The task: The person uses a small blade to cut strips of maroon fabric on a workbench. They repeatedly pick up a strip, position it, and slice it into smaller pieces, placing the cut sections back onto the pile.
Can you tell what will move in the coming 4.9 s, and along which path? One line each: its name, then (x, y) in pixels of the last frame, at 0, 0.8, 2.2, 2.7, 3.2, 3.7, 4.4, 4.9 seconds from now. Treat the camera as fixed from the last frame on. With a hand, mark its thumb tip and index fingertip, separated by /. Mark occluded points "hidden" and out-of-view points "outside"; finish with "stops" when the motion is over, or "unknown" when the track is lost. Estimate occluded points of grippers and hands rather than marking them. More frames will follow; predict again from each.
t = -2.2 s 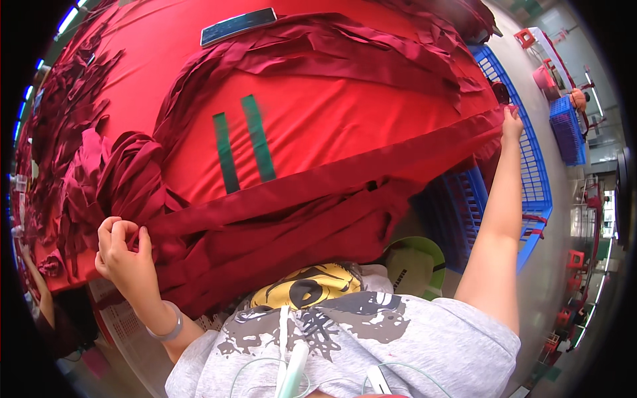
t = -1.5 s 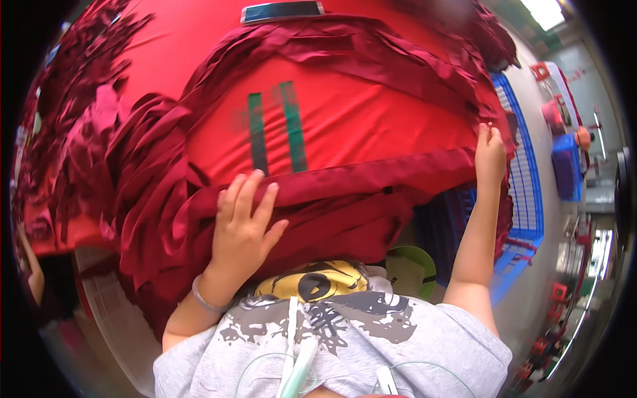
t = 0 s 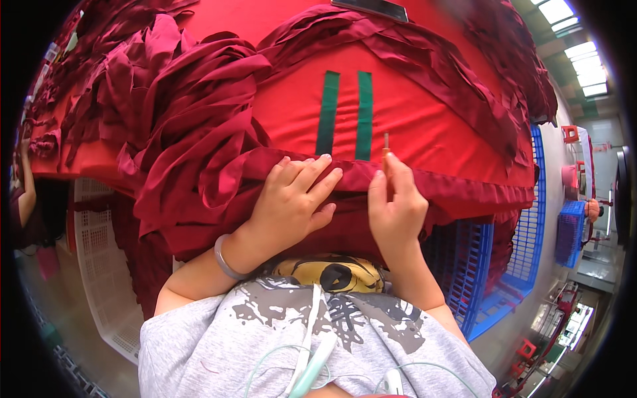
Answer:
small orange-handled blade: (386, 149) (362, 163) hidden hidden hidden hidden (506, 137) (564, 204)
maroon fabric strip: (356, 175) (355, 177) (356, 176) (296, 175) stops
maroon fabric strip: hidden hidden hidden hidden (345, 22) (351, 16) (371, 172) (373, 154)
left hand: (330, 207)/(339, 172) (332, 210)/(344, 178) (324, 198)/(338, 173) (64, 112)/(65, 94) (341, 35)/(312, 28) outside (283, 210)/(294, 190) (250, 138)/(241, 137)
right hand: (373, 178)/(380, 157) (362, 196)/(366, 173) (385, 143)/(386, 142) (434, 172)/(450, 196) (435, 202)/(450, 226) (433, 195)/(445, 221) (503, 121)/(476, 92) (556, 181)/(554, 179)

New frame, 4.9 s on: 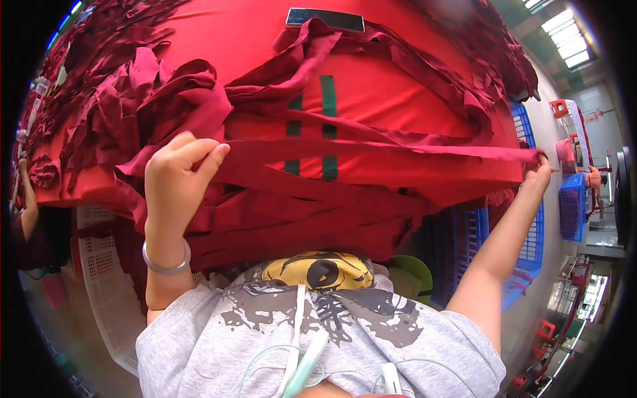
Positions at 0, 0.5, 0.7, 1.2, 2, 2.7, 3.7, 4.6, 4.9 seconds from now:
small orange-handled blade: (551, 169) (522, 160) (519, 158) hidden hidden hidden (398, 104) (327, 169) (358, 139)
maroon fabric strip: (343, 152) (289, 179) (295, 189) (263, 170) (291, 192) (347, 166) (330, 163) (318, 169) (330, 165)
left hand: (220, 152)/(213, 152) (236, 149)/(225, 151) (280, 189)/(266, 185) (211, 125)/(197, 146) (168, 160)/(158, 164) (258, 158)/(259, 139) (294, 198)/(303, 169) (306, 193)/(314, 168) (307, 197)/(314, 166)
right hand: (539, 149)/(537, 147) (508, 154)/(506, 152) (496, 150)/(491, 142) (388, 237)/(389, 232) (451, 212)/(450, 204) (529, 160)/(531, 158) (390, 124)/(393, 107) (331, 193)/(334, 168) (345, 157)/(352, 132)

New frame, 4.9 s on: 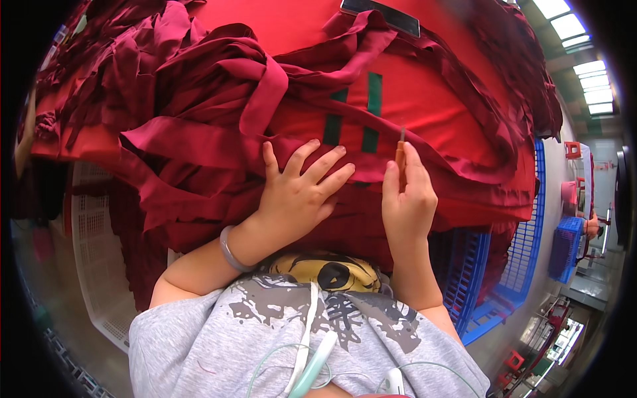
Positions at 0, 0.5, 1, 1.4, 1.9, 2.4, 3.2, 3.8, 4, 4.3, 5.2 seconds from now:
small orange-handled blade: (401, 151) (350, 161) (370, 149) (368, 152) (358, 155) (372, 146) (368, 148) (341, 147) (359, 127) (345, 146) (424, 158)
maroon fabric strip: (363, 169) (361, 166) (359, 168) (357, 167) (351, 163) (358, 165) (356, 165) (342, 162) (350, 166) (347, 168) (348, 182)
left hand: (332, 197)/(347, 167) (329, 193)/(340, 164) (329, 196)/(347, 169) (329, 198)/(348, 170) (329, 196)/(348, 170) (328, 198)/(348, 171) (326, 198)/(349, 170) (324, 198)/(340, 165) (324, 198)/(341, 166) (324, 194)/(341, 164) (306, 187)/(312, 178)
right hand: (383, 166)/(397, 143) (352, 188)/(358, 166) (366, 183)/(370, 161) (366, 180)/(372, 161) (364, 180)/(369, 159) (369, 181)/(373, 161) (372, 180)/(375, 159) (352, 157)/(359, 157) (375, 137)/(380, 136) (359, 151)/(361, 146) (389, 133)/(390, 127)

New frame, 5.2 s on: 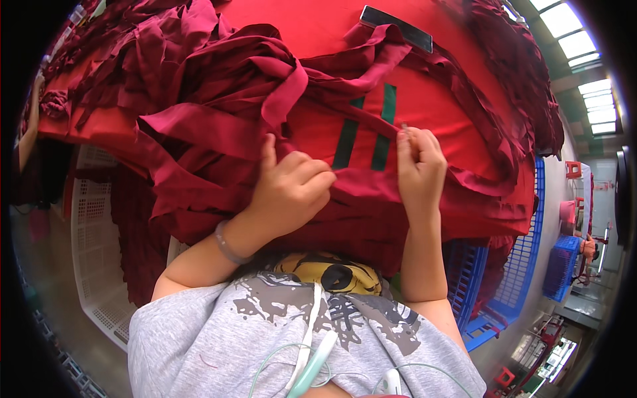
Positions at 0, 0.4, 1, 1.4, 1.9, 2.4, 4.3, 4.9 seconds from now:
small orange-handled blade: (430, 167) (455, 174) (428, 313) hidden hidden hidden (370, 177) (375, 175)
maroon fabric strip: (360, 183) (300, 170) hidden hidden hidden hidden hidden hidden
maroon fabric strip: (387, 128) (387, 128) (355, 218) (399, 173) (391, 172) (393, 173) (381, 174) (384, 175)
left hand: (318, 187)/(325, 179) (115, 109)/(106, 86) (326, 172)/(342, 156) (320, 147)/(321, 139) (309, 141)/(294, 136) (305, 146)/(304, 134) (339, 195)/(353, 161) (345, 197)/(356, 166)
right hand: (400, 141)/(401, 136) (455, 183)/(459, 175) (432, 330)/(421, 320) (558, 269)/(564, 231) (527, 199)/(525, 206) (532, 210)/(532, 211) (368, 200)/(375, 177) (376, 198)/(382, 175)

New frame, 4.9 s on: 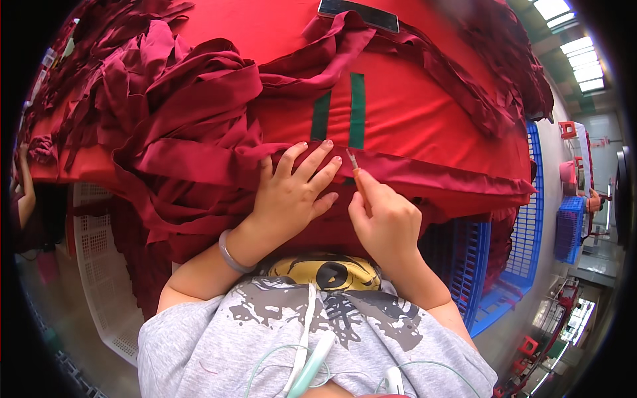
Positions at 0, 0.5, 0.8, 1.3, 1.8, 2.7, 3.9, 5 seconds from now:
small orange-handled blade: (355, 169) (353, 170) (379, 151) (342, 162) (348, 172) (363, 155) (393, 117) hidden
maroon fabric strip: (371, 165) (371, 164) (362, 162) (369, 163) (370, 163) (357, 161) (360, 164) hidden
maroon fabric strip: hidden hidden hidden hidden hidden hidden (325, 75) (364, 74)
left hand: (331, 195)/(335, 162) (332, 196)/(336, 162) (331, 196)/(336, 161) (332, 194)/(330, 159) (330, 195)/(333, 160) (329, 197)/(342, 165) (321, 189)/(333, 169) (357, 97)/(339, 98)
right hand: (361, 192)/(363, 168) (357, 194)/(359, 171) (365, 168)/(373, 147) (344, 183)/(347, 161) (351, 191)/(353, 169) (363, 176)/(368, 155) (384, 124)/(386, 125) (452, 166)/(460, 194)

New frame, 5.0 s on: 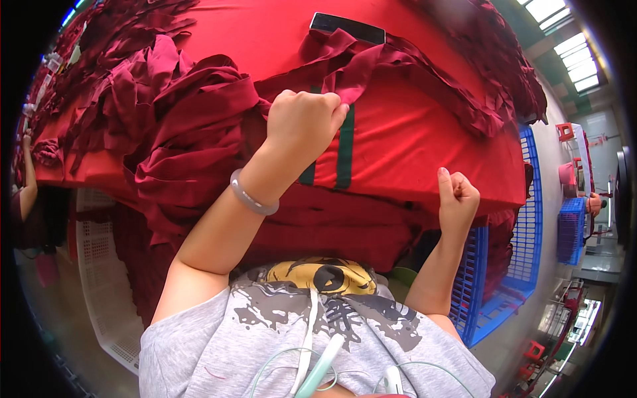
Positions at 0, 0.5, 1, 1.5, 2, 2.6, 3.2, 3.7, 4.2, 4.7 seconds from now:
small orange-handled blade: hidden (413, 169) (484, 141) (516, 175) (536, 202) (536, 195) (557, 233) (529, 223) (469, 204) (343, 173)
maroon fabric strip: (350, 85) (350, 126) (367, 132) (386, 118) (421, 188) (380, 160) (382, 187) (371, 173) (397, 178) (366, 174)
left hand: (345, 106)/(328, 108) (317, 134)/(301, 117) (306, 128)/(301, 139) (310, 64)/(296, 26) (382, 190)/(387, 181) (298, 145)/(280, 140) (325, 169)/(318, 167) (302, 155)/(291, 149) (309, 189)/(321, 167) (321, 196)/(328, 171)
right hand: (440, 168)/(450, 195) (386, 163)/(387, 191) (477, 123)/(461, 107) (500, 138)/(485, 131) (562, 183)/(549, 163) (531, 182)/(531, 192) (555, 217)/(549, 223) (523, 183)/(521, 193) (515, 184)/(522, 179) (350, 203)/(350, 182)

